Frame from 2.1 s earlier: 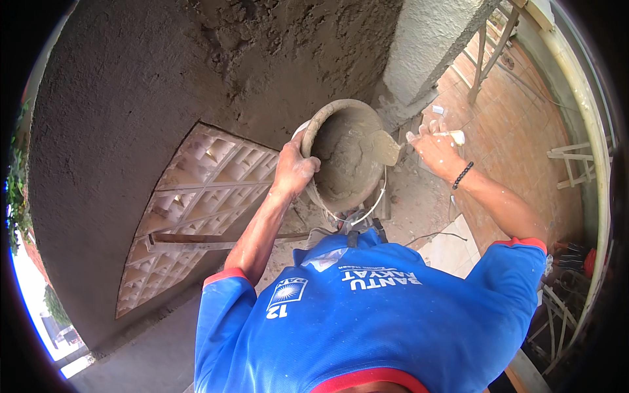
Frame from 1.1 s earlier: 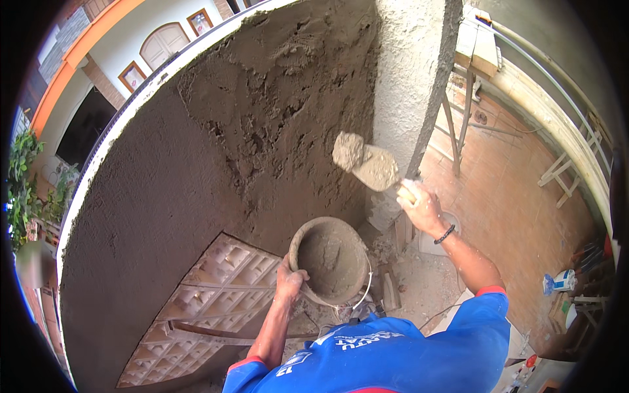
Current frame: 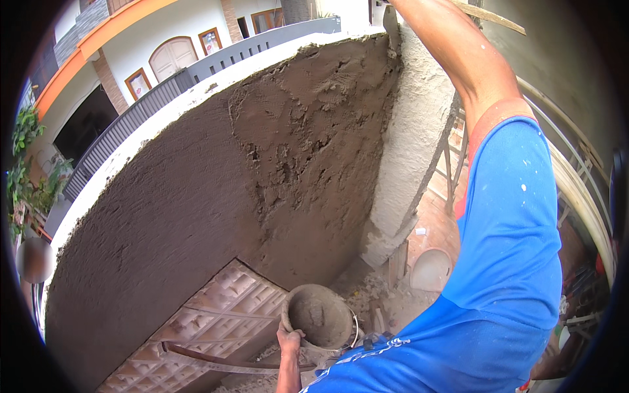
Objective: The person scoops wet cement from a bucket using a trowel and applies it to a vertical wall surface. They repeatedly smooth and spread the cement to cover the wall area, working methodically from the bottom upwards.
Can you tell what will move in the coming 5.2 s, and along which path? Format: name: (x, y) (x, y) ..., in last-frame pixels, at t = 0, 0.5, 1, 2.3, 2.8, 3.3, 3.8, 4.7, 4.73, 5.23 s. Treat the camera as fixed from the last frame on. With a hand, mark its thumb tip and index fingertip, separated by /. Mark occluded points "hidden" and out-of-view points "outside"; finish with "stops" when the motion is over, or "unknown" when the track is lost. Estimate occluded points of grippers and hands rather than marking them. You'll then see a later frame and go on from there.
gray cement bucket: (318, 317) (318, 320) (306, 323) (312, 323) (310, 325) (311, 325) (312, 326) (310, 329) stops
trowel with wooden handle: (392, 28) (428, 18) (397, 73) (391, 69) (373, 127) (353, 47) (364, 95) (338, 97) (332, 93) (253, 120)
left hand: (302, 334)/(293, 316) (299, 336)/(290, 321) (287, 338)/(280, 324) (292, 339)/(285, 325) (291, 340)/(284, 326) (291, 341)/(284, 327) (292, 343)/(284, 329) (292, 346)/(285, 333) stops
right hand: (404, 6)/(401, 2) (429, 25)/(431, 20) (410, 93)/(399, 96) (399, 87)/(391, 94) (376, 137)/(364, 143) (353, 59)/(340, 64) (368, 108)/(355, 113) (337, 115)/(326, 120) (332, 110)/(321, 116) (272, 145)/(266, 162)

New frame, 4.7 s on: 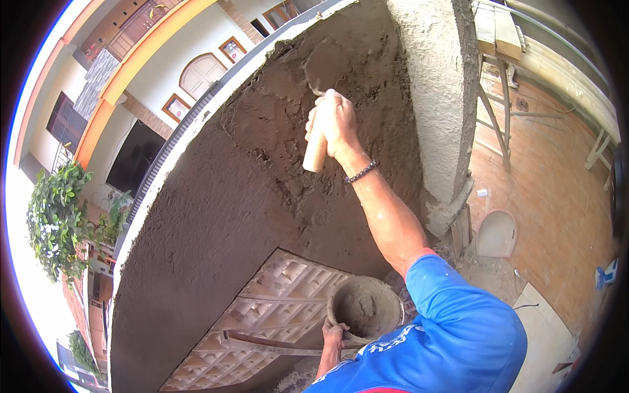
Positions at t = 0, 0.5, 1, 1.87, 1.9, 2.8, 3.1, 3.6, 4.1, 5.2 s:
trowel with wooden handle: (322, 79) (252, 129) (258, 114) (254, 206) (262, 201) (235, 169) (305, 35) (300, 30) (273, 64) (291, 53)
right hand: (329, 95)/(320, 104) (273, 146)/(276, 161) (268, 135)/(270, 151) (279, 214)/(287, 220) (287, 212)/(293, 219) (255, 192)/(264, 198) (333, 65)/(348, 61) (337, 28)/(322, 22) (315, 76)/(309, 64) (323, 45)/(316, 30)

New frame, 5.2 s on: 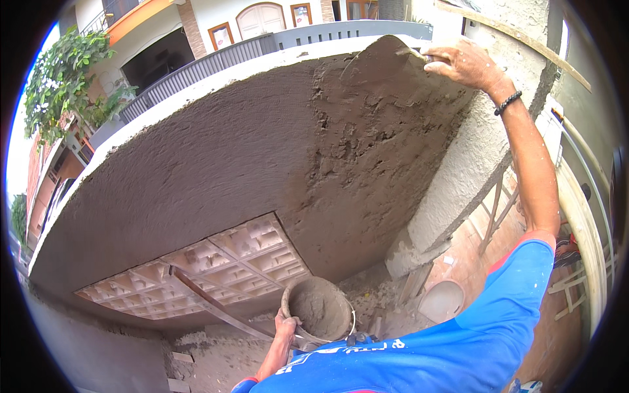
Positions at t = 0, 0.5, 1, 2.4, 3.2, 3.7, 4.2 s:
gray cement bucket: (316, 309) (315, 310) (316, 311) (314, 364) (340, 340) (342, 334) (343, 334)
trowel with wooden handle: (395, 57) (391, 37) (381, 205) (402, 350) (438, 362) (457, 350) (414, 342)
left hand: (298, 322)/(291, 305) (297, 322)/(290, 306) (292, 326)/(286, 310) (304, 374)/(294, 365) (335, 354)/(327, 349) (345, 348)/(334, 350) outside
right hand: (426, 71)/(425, 55) (435, 45)/(434, 35) (403, 225)/(407, 220) (405, 359)/(406, 359) (443, 368)/(444, 370) (462, 351)/(465, 351) (422, 344)/(425, 343)

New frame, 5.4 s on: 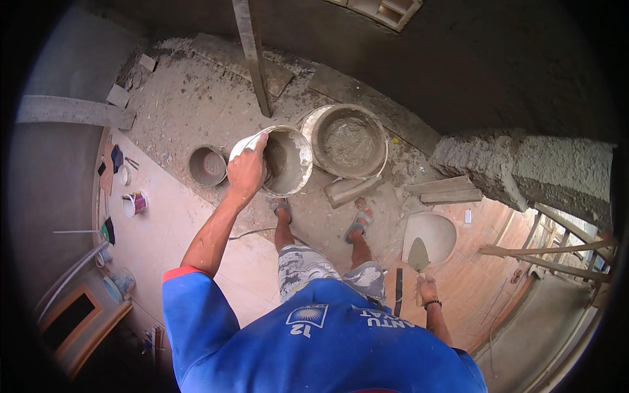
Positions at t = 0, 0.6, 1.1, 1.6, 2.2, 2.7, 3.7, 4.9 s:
gray cement bucket: (349, 141) (349, 141) (349, 141) (349, 141) (349, 141) (349, 141) (355, 144) (361, 137)
trowel with wooden handle: (419, 261) (403, 283) (406, 278) (411, 214) (361, 137) (356, 140) (365, 148) (374, 122)
small white water pail: (275, 160) (315, 164) (309, 166) (306, 156) (248, 183) (246, 193) stops
left hand: (258, 158)/(266, 134) (333, 125)/(329, 119) (330, 129)/(325, 119) (292, 134)/(294, 121) (239, 200)/(229, 191) (246, 208)/(246, 207) (335, 163)/(326, 149) (337, 153)/(330, 134)
right hand: (418, 277)/(417, 279) (399, 296)/(398, 298) (403, 293)/(401, 295) (412, 223)/(415, 210) (371, 155)/(373, 156) (369, 147)/(370, 142) (367, 162)/(372, 163) (377, 139)/(378, 139)

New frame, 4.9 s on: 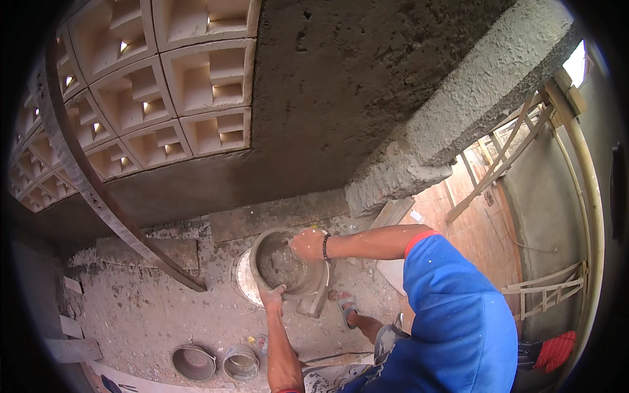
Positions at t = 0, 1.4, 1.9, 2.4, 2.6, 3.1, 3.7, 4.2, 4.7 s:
gray cement bucket: (288, 262) (281, 263) (280, 269) (289, 269) (300, 273) (354, 286) (422, 276) (417, 303) (404, 299)
trowel with wooden handle: (287, 244) (285, 243) (276, 252) (286, 262) (304, 257) (349, 254) (426, 231) (410, 286) (401, 309)
left hand: (281, 287)/(263, 276) (273, 288)/(257, 278) (275, 292)/(264, 285) (281, 290)/(267, 283) (291, 299)/(272, 291) (327, 309)/(312, 301) (395, 301)/(379, 291) (392, 322)/(373, 313) (381, 320)/(364, 311)
right hand: (300, 255)/(302, 253) (296, 254)/(298, 251) (292, 257)/(293, 254) (306, 261)/(306, 258) (315, 262)/(315, 259) (370, 263)/(367, 258) (442, 229)/(441, 227) (432, 275)/(425, 268) (423, 298)/(420, 293)

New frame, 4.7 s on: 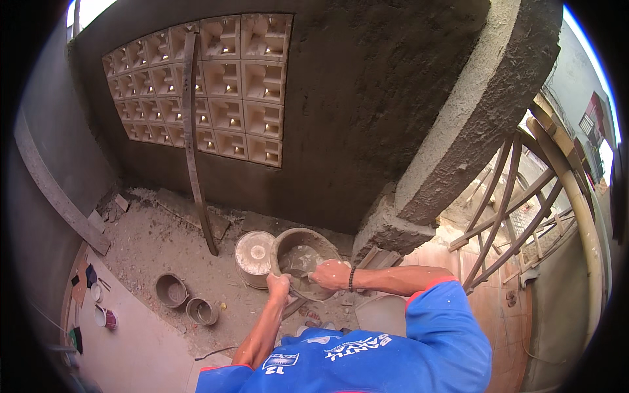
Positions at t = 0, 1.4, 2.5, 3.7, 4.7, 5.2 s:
gray cement bucket: (306, 263) (299, 263) (310, 286) (304, 264) stops
trowel with wooden handle: (305, 275) (311, 264) (338, 261) (329, 244) (327, 255) (322, 245)
left hand: (290, 278)/(286, 268) (283, 276)/(278, 264) (297, 300)/(293, 292) (296, 274)/(293, 272) stops
right hand: (325, 280)/(326, 277) (339, 262)/(336, 259) (355, 271)/(354, 265) (338, 243)/(340, 240) (334, 257)/(336, 254) (329, 245)/(330, 242)

